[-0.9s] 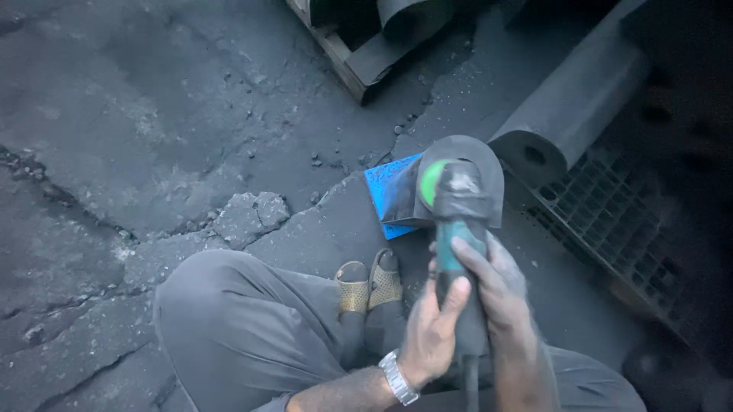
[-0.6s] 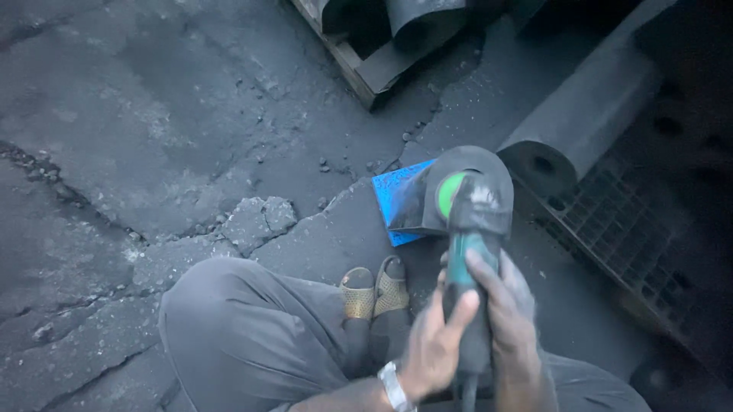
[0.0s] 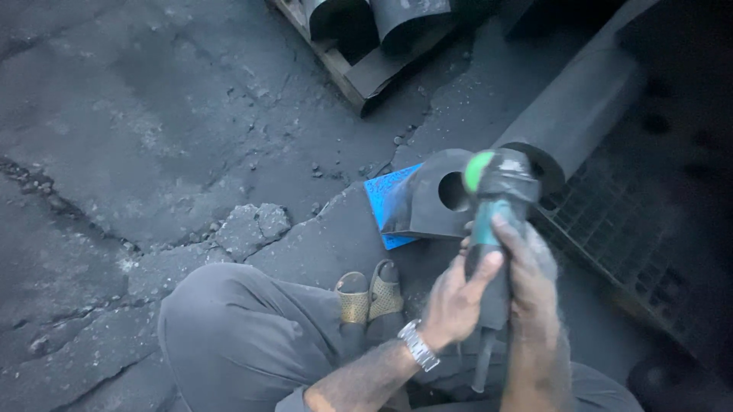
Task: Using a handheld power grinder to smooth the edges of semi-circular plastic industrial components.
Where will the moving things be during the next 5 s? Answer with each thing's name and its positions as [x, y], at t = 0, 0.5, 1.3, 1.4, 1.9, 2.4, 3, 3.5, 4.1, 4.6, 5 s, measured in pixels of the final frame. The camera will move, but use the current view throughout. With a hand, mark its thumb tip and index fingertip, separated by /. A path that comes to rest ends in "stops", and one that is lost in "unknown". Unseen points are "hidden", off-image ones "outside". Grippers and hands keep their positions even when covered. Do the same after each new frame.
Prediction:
teal angle grinder with green disc: [496, 224] [499, 231] [497, 239] [496, 232] [505, 233] [492, 227] [469, 211] [460, 211] [463, 265] [450, 246] [505, 272]
left hand: [492, 262]/[487, 247] [497, 268]/[487, 254] [497, 281]/[478, 259] [494, 279]/[476, 258] [497, 283]/[490, 265] [488, 263]/[481, 248] [475, 245]/[475, 238] [466, 248]/[465, 232] [467, 313]/[456, 284] [455, 291]/[451, 269] [500, 337]/[501, 306]
right hand: [498, 219]/[485, 216] [501, 228]/[487, 224] [506, 247]/[490, 237] [502, 239]/[484, 234] [514, 243]/[493, 237] [493, 224]/[481, 219] [477, 206]/[466, 203] [467, 207]/[458, 201] [464, 269]/[455, 257] [448, 250]/[440, 241] [509, 273]/[493, 265]

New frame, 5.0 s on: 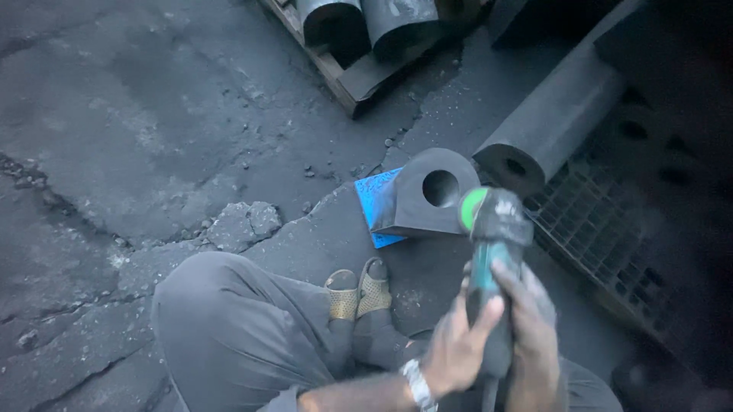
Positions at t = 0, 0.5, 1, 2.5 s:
teal angle grinder with green disc: [496, 263] [454, 259] [535, 307] [534, 328]
left hand: [491, 326]/[492, 297] [454, 300]/[448, 274] [489, 305]/[462, 281] [488, 322]/[491, 291]
right hand: [499, 264]/[484, 258] [452, 261]/[441, 253] [548, 308]/[526, 293] [546, 336]/[518, 318]

